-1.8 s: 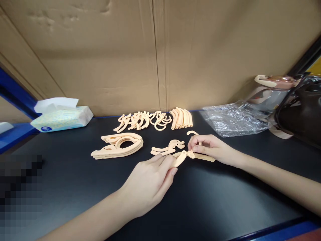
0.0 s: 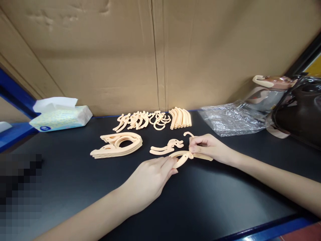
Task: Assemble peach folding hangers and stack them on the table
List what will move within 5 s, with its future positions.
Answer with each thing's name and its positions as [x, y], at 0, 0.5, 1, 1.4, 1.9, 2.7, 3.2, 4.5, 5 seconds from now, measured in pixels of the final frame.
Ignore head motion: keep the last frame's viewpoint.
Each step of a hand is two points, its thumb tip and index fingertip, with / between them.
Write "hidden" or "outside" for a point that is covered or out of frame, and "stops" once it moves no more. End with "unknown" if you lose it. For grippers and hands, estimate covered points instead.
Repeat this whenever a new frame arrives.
peach hanger hook: [192, 143] [192, 142] [192, 142] [193, 142] [188, 169] [194, 136] [178, 130] [183, 148] [184, 142]
long curved peach hanger arm: [178, 164] [178, 164] [177, 164] [177, 163] [167, 147] [169, 168] [174, 179] [164, 149] [162, 147]
long curved peach hanger arm: [194, 155] [194, 155] [194, 155] [194, 155] [186, 168] [183, 211] [189, 184] [180, 170] [180, 170]
short notched peach hanger extension: [168, 145] [168, 145] [168, 145] [168, 145] [169, 137] [166, 130] [166, 130] [173, 149] [173, 143]
short notched peach hanger extension: [164, 152] [164, 152] [164, 152] [164, 152] [162, 141] [164, 134] [163, 138] [170, 157] [169, 147]
left hand: [174, 170]/[176, 172] [175, 170]/[177, 170] [174, 170]/[181, 159] [174, 170]/[179, 161] [166, 156]/[169, 151] [169, 180]/[163, 180] [167, 185]/[175, 183] [167, 158]/[161, 159] [161, 151]/[158, 156]
right hand: [188, 150]/[192, 158] [188, 150]/[192, 157] [188, 150]/[194, 156] [188, 149]/[195, 156] [186, 176]/[192, 182] [186, 147]/[189, 143] [178, 133]/[178, 132] [179, 150]/[180, 152] [181, 144]/[179, 144]

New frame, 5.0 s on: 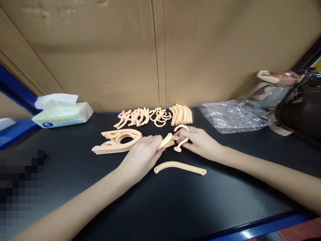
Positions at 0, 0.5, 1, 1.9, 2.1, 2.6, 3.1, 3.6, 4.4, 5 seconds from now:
peach hanger hook: [184, 139] [186, 139] [186, 133] [186, 129] [185, 131] [181, 134] [182, 136] [183, 135] [182, 136] [182, 138]
long curved peach hanger arm: [162, 143] [161, 144] [167, 159] [173, 159] [169, 157] [168, 156] [170, 159] stops
long curved peach hanger arm: [180, 166] [180, 166] [181, 166] [168, 147] stops
short notched peach hanger extension: [173, 139] [172, 140] [166, 137] stops
short notched peach hanger extension: [170, 144] [169, 147] [164, 141] stops
left hand: [162, 147]/[159, 152] [161, 147]/[158, 153] [170, 168]/[168, 167] [172, 163]/[168, 168] [171, 162]/[165, 167] [169, 161]/[167, 161] [171, 163]/[167, 163] [171, 164]/[168, 164] stops
right hand: [182, 141]/[179, 141] [183, 142]/[183, 142] [183, 137]/[182, 137] [187, 128]/[189, 135] [184, 131]/[186, 136] [182, 139]/[179, 141] [182, 142]/[183, 146] [182, 143]/[184, 146] [182, 145]/[182, 149] [182, 146]/[183, 151]

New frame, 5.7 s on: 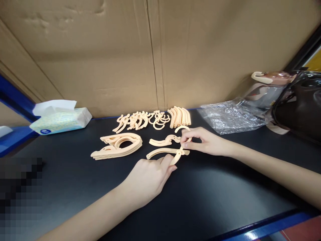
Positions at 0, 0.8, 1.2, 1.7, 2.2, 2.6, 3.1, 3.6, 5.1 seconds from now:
peach hanger hook: [186, 137] [189, 138] [189, 139] [190, 143] [190, 144] [187, 149] [186, 153] [190, 153] [188, 135]
long curved peach hanger arm: [173, 161] [172, 162] [172, 162] [173, 165] [170, 167] [154, 169] [152, 170] [154, 168] [163, 167]
left hand: [172, 168]/[169, 167] [173, 165]/[169, 169] [173, 165]/[169, 168] [173, 169]/[168, 174] [172, 171]/[168, 174] [174, 165]/[169, 168] [173, 168]/[172, 172] [178, 174]/[178, 178] [168, 167]/[160, 174]
right hand: [182, 146]/[185, 151] [182, 146]/[188, 152] [183, 147]/[188, 153] [182, 152]/[190, 157] [182, 157]/[185, 162] [180, 162]/[183, 164] [180, 164]/[184, 168] [182, 169]/[187, 173] [183, 142]/[187, 146]

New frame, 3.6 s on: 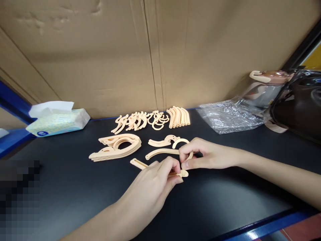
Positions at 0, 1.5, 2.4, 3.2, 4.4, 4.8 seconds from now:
peach hanger hook: [189, 154] [186, 135] [185, 141] [185, 142] [190, 143] [190, 143]
long curved peach hanger arm: [153, 170] [161, 169] [172, 165] stops
left hand: [177, 176]/[177, 180] [167, 168]/[159, 176] [173, 169]/[170, 172] [173, 170]/[169, 173] [171, 169]/[165, 175] [172, 170]/[166, 175]
right hand: [181, 170]/[186, 174] [182, 143]/[186, 147] [184, 151]/[185, 156] [184, 154]/[183, 156] [183, 156]/[191, 158] [183, 156]/[193, 158]

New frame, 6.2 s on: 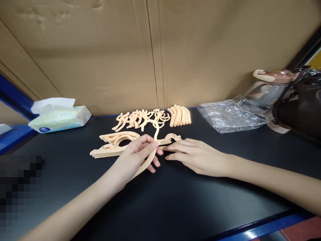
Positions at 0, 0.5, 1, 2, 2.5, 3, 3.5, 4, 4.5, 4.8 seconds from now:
peach hanger hook: [155, 130] [158, 135] [159, 135] [160, 136] [159, 135] [160, 138] [163, 140] [165, 141] [163, 140] [161, 139]
long curved peach hanger arm: [144, 165] [145, 171] [146, 170] [146, 171] [145, 171] [145, 172] [146, 176] [149, 177] [148, 177] [145, 176]
long curved peach hanger arm: [167, 149] [172, 148] [183, 149] [179, 153] [179, 153] [180, 150] [182, 150] [182, 154] [185, 157] [183, 153]
left hand: [161, 143]/[158, 149] [163, 148]/[163, 150] [163, 146]/[167, 143] [164, 148]/[167, 148] [162, 146]/[166, 146] [163, 148]/[168, 149] [167, 152]/[170, 154] [170, 156]/[167, 161] [170, 156]/[163, 162] [167, 152]/[169, 156]
right hand: [180, 158]/[167, 159] [178, 157]/[174, 150] [187, 150]/[180, 154] [177, 157]/[171, 155] [176, 159]/[173, 157] [175, 157]/[170, 153] [175, 156]/[173, 152] [175, 162]/[175, 157] [174, 167]/[175, 158] [175, 162]/[174, 155]

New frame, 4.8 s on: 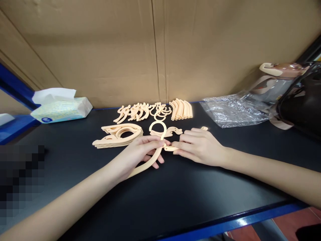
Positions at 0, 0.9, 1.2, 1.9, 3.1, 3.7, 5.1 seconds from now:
peach hanger hook: [162, 130] [163, 131] [164, 134] [166, 132] [165, 133] [165, 133] [172, 134]
long curved peach hanger arm: [147, 165] [147, 166] [147, 168] [149, 166] [148, 166] [149, 166] [142, 160]
left hand: [168, 142]/[170, 147] [169, 144]/[173, 145] [170, 147]/[172, 150] [170, 148]/[174, 148] [169, 149]/[172, 147] [170, 149]/[172, 148] [169, 146]/[166, 163]
right hand: [176, 153]/[175, 146] [176, 150]/[177, 146] [176, 152]/[178, 146] [176, 157]/[181, 151] [177, 151]/[184, 149] [177, 154]/[181, 150] [177, 157]/[179, 151]

